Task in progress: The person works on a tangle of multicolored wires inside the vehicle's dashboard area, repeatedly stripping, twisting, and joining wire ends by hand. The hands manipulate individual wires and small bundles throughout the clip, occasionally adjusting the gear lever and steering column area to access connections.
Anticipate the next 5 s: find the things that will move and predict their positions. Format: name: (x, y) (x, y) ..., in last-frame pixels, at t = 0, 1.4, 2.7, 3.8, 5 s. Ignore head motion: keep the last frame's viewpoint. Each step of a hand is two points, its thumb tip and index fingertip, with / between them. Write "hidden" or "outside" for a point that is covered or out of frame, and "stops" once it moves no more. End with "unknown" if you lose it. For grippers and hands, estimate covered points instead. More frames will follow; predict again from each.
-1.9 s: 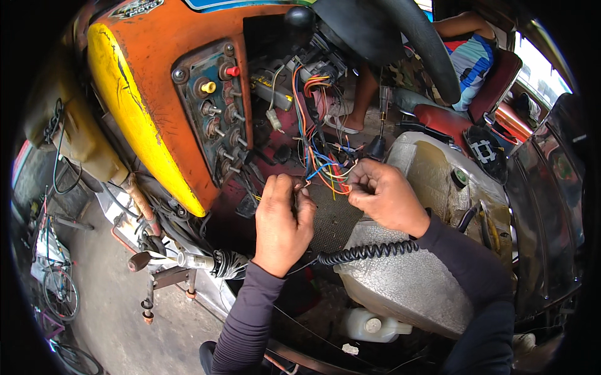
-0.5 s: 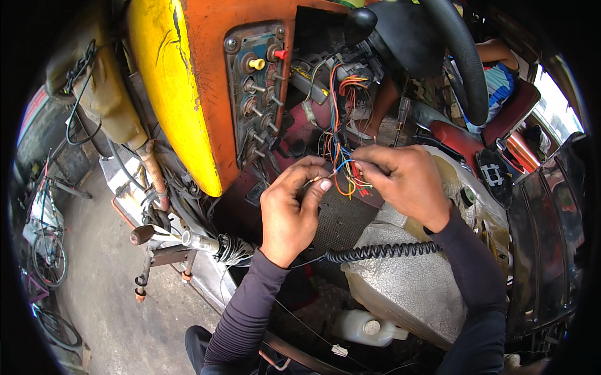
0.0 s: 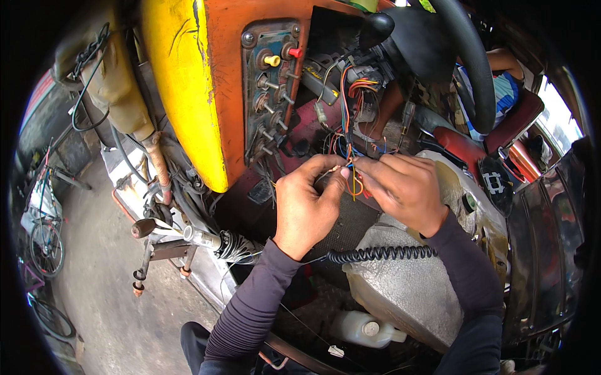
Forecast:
thin white wire: (332, 170) (334, 167) (341, 166) (315, 178) (341, 152)
left hand: (343, 173)/(341, 166) (340, 168)/(339, 163) (345, 167)/(344, 159) (319, 181)/(314, 173) (343, 158)/(345, 143)
right hand: (365, 178)/(358, 162) (364, 168)/(355, 152) (353, 156)/(357, 169) (349, 194)/(348, 179) (359, 158)/(368, 139)

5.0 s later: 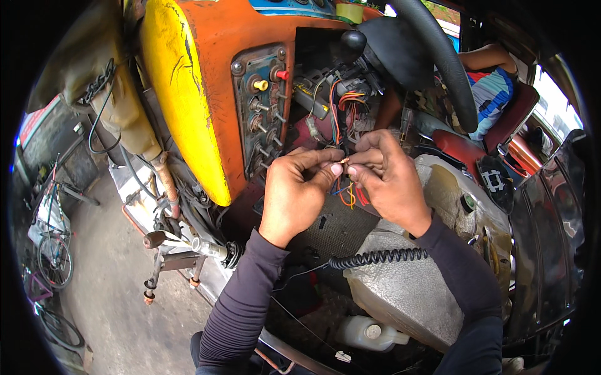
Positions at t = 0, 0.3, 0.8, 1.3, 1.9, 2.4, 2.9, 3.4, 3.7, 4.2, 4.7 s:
multicolored wire bundle: (346, 173) (344, 175) (350, 170) (354, 158) (359, 164) (364, 164) (363, 167) (357, 169) (362, 168) (362, 170) (354, 166)
test light probe with coiled cord: hidden hidden (456, 236) (453, 237) (418, 223) (378, 221) (375, 212) (375, 224) (373, 224) (372, 221) (415, 188)
thin white wire: (333, 163) (335, 166) (335, 150) (343, 128) (350, 122) (358, 136) (358, 138) (350, 136) (354, 138) (355, 141) (339, 138)
left hand: (336, 169)/(337, 154) (337, 171)/(336, 166) (333, 158)/(331, 149) (336, 131)/(340, 121) (347, 126)/(348, 119) (354, 139)/(354, 130) (353, 142)/(353, 136) (348, 141)/(348, 134) (351, 143)/(350, 136) (351, 145)/(349, 139) (340, 141)/(340, 137)
right hand: (352, 168)/(359, 149) (348, 171)/(354, 147) (440, 229)/(454, 221) (450, 246)/(459, 224) (417, 249)/(421, 182) (368, 230)/(364, 184) (365, 221)/(361, 189) (368, 233)/(372, 195) (365, 232)/(364, 185) (363, 229)/(358, 191) (398, 203)/(393, 162)

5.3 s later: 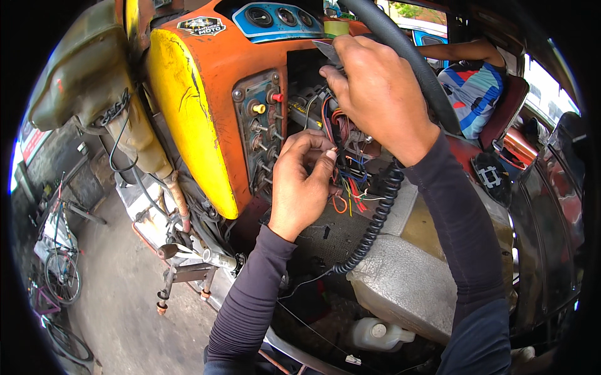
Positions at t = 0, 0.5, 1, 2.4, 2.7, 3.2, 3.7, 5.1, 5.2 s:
test light probe with coiled cord: (338, 62) (340, 63) (329, 75) (363, 205) (363, 202) (392, 162) (334, 70) (462, 216) (462, 216)
thin white wire: (332, 150) (332, 150) (331, 150) (333, 151) (333, 152) (331, 153) (333, 154) (326, 162) (324, 162)
black lever with ball knob: (336, 67) (333, 65) (320, 76) (323, 69) stops
left hand: (333, 153)/(332, 150) (334, 153)/(335, 151) (332, 155)/(332, 151) (334, 156)/(333, 152) (334, 155)/(334, 151) (333, 159)/(334, 155) (335, 158)/(334, 155) (328, 166)/(328, 163) (325, 165)/(325, 163)
right hand: (325, 69)/(341, 59) (322, 74)/(345, 61) (311, 85)/(328, 65) (350, 215)/(349, 194) (353, 211)/(346, 198) (375, 170)/(372, 132) (317, 90)/(330, 55) (331, 173)/(331, 156) (329, 170)/(331, 159)

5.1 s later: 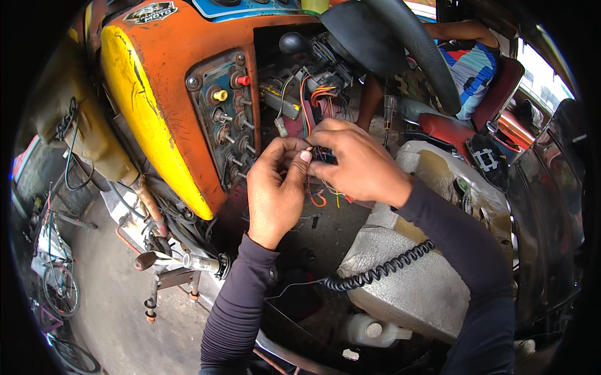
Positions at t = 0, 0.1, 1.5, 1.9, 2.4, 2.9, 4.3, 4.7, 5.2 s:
thin white wire: (306, 150) (303, 150) (316, 206) (315, 202) (321, 205) (316, 197) (297, 186) (308, 214) (316, 205)
left hand: (309, 154)/(308, 151) (305, 154)/(306, 151) (327, 210)/(324, 200) (324, 205)/(325, 201) (330, 209)/(326, 201) (323, 200)/(321, 197) (303, 177)/(304, 179) (327, 220)/(326, 211) (329, 207)/(328, 200)
right hand: (313, 162)/(312, 143) (310, 159)/(312, 146) (338, 210)/(343, 213) (343, 215)/(339, 202) (338, 204)/(336, 215) (333, 215)/(332, 198) (337, 201)/(333, 200) (345, 202)/(346, 194) (345, 201)/(336, 198)

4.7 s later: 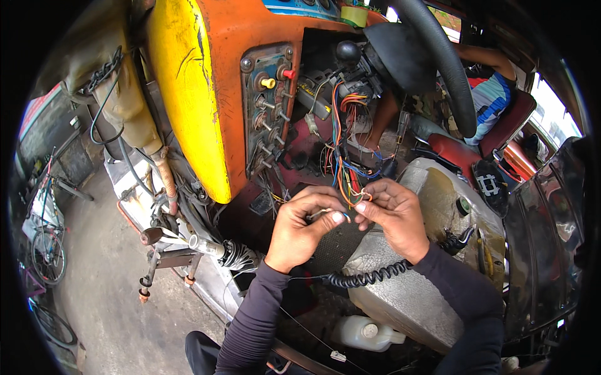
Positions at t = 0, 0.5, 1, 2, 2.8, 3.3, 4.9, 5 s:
multicolored wire bundle: (347, 176) (348, 169) (347, 173) (330, 183) (334, 182) (343, 181) stops
thin white wire: (324, 211) (333, 203) (312, 183) (321, 208) (327, 220) (329, 215) (327, 220) (327, 220)
left hand: (341, 218)/(341, 210) (345, 207)/(345, 200) (322, 181)/(318, 181) (332, 210)/(330, 204) (336, 218)/(335, 212) (327, 206)/(335, 222) (333, 213)/(338, 220) (333, 212)/(337, 219)
right hand: (360, 204)/(362, 197) (361, 203)/(352, 200) (360, 202)/(357, 200) (344, 243)/(338, 226) (354, 222)/(351, 210) (347, 236)/(343, 219) (347, 217)/(349, 228) (347, 217)/(347, 226)

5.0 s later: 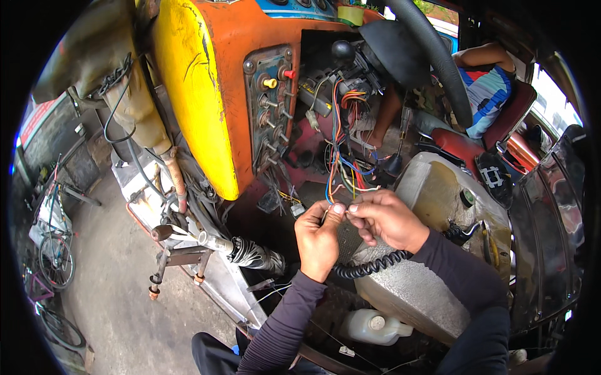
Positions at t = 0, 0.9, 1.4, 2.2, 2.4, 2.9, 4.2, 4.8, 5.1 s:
multicolored wire bundle: (344, 172) (341, 166) (347, 169) (349, 168) (355, 162) (355, 162) (363, 155) (360, 156) (353, 159)
test light probe with coiled cord: (473, 229) (473, 229) (473, 229) (473, 214) (473, 210) (472, 203) (436, 162) (381, 48) (384, 201)
thin white wire: (332, 210) (330, 204) (337, 205) (332, 207) (330, 210) (309, 171) (346, 183) (327, 170) (315, 169)
left hand: (337, 202)/(342, 209) (330, 193)/(337, 206) (339, 197)/(345, 204) (341, 200)/(344, 208) (337, 204)/(338, 208) (309, 178)/(313, 163) (344, 191)/(351, 180) (332, 173)/(334, 167) (326, 167)/(326, 164)
right hand: (352, 207)/(352, 216) (354, 214)/(350, 199) (355, 203)/(353, 208) (374, 217)/(369, 198) (410, 211)/(401, 179) (460, 211)/(469, 205) (395, 164)/(399, 126) (335, 64)/(346, 40) (356, 196)/(350, 180)

